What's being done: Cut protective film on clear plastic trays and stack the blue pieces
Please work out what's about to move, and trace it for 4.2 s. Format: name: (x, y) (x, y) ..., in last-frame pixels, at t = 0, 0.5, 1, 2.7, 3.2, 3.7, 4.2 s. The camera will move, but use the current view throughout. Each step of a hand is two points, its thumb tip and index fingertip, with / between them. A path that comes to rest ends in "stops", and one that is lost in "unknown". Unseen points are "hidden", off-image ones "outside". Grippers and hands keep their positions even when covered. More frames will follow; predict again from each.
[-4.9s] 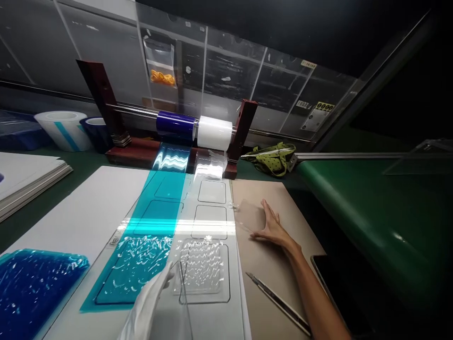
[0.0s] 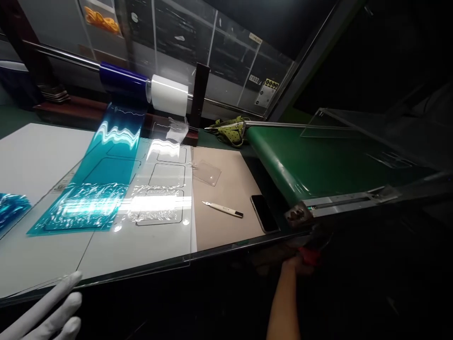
small clear plastic offcut: (206, 173) (206, 173) (206, 173) (206, 173) (206, 173) (188, 171) (192, 223)
large clear plastic tray: hidden hidden hidden hidden hidden (110, 198) (145, 230)

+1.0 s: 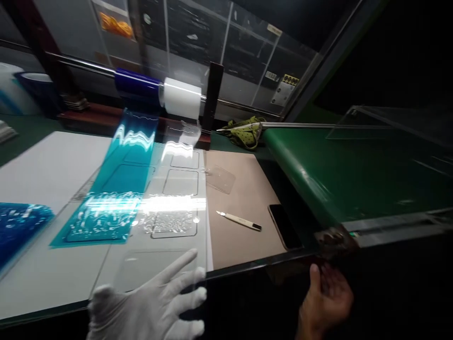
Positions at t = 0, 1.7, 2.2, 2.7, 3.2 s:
small clear plastic offcut: (221, 178) (221, 178) (221, 178) (203, 180) (209, 242)
large clear plastic tray: hidden hidden hidden (124, 217) (161, 256)
right hand: (310, 263)/(336, 268) (177, 188)/(170, 156) (205, 162)/(211, 155) (199, 168)/(198, 172) (223, 228)/(209, 222)

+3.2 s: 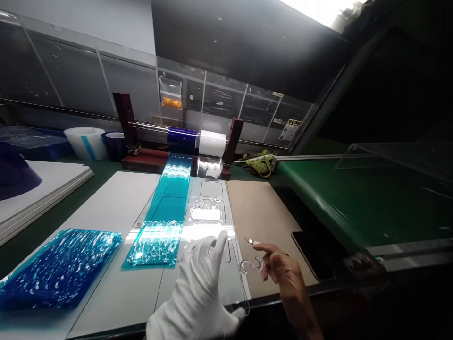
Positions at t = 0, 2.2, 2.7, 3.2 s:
craft knife with cream handle: (258, 246) (258, 246) (260, 245) (246, 301)
large clear plastic tray: (223, 274) (209, 254) (209, 271) (208, 291)
left hand: (230, 298)/(222, 234) (218, 273)/(217, 248) unknown

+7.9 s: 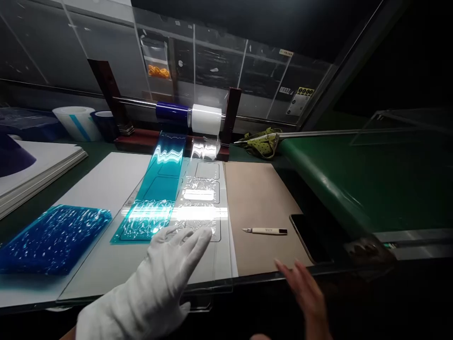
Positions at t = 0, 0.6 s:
large clear plastic tray: (170, 255) (175, 188)
left hand: (189, 289)/(214, 229) (179, 214)/(189, 152)
right hand: (265, 317)/(291, 271) (205, 220)/(214, 147)

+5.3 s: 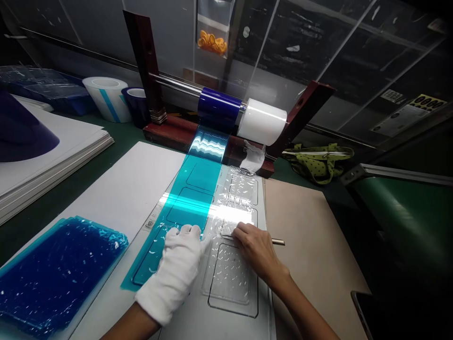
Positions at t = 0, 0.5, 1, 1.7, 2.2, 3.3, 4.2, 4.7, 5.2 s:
craft knife with cream handle: (256, 240) (303, 257) (249, 197) (271, 203) (301, 239) (273, 322) (294, 325) (291, 330) (295, 278)
clear film piece: (229, 272) (229, 272) (229, 272) (229, 272) (229, 272) (233, 279) (176, 213) (183, 210) (188, 208)
right hand: (240, 236)/(239, 243) (283, 247)/(281, 255) (234, 194)/(235, 196) (253, 203)/(255, 201) (284, 228)/(281, 228) (263, 318)/(265, 320) (292, 325)/(289, 322) (292, 331)/(286, 329) (278, 266)/(275, 266)

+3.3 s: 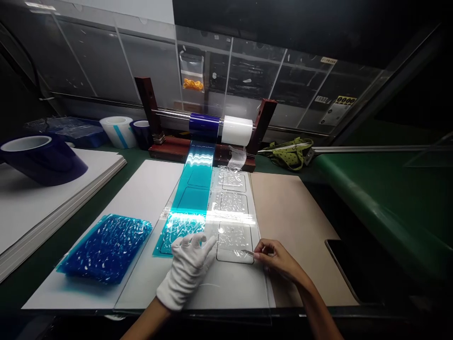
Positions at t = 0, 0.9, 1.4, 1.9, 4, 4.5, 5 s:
craft knife with cream handle: (260, 256) (276, 258) (276, 264) (276, 232) hidden hidden (202, 208)
clear film piece: (232, 242) (185, 196) (189, 200) (192, 203) stops
clear film piece: (231, 205) (231, 205) (231, 205) (231, 205) (196, 166) (201, 175) (201, 175)
left hand: (209, 248)/(214, 239) (184, 180)/(178, 180) unknown
right hand: (253, 253)/(256, 258) (274, 256)/(275, 260) (276, 261)/(275, 267) (264, 227)/(263, 230) unknown

